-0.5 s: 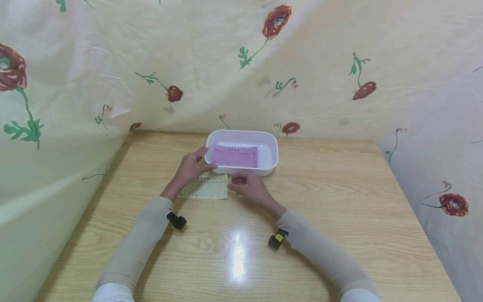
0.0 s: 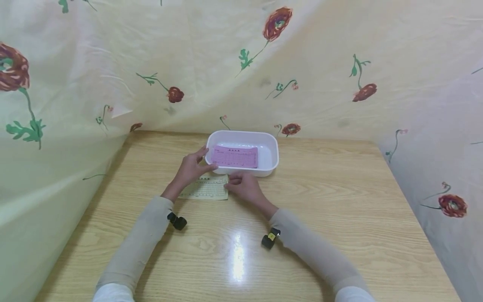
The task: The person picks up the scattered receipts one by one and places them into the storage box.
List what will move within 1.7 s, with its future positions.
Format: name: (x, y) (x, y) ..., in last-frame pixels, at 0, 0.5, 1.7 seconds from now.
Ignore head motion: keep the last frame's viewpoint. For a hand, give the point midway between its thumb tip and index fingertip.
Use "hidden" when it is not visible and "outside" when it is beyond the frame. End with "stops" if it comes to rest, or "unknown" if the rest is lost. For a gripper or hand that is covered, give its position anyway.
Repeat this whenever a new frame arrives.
pale yellow receipt: (205, 188) (208, 190) (236, 159)
right hand: (234, 183) (236, 185) (269, 157)

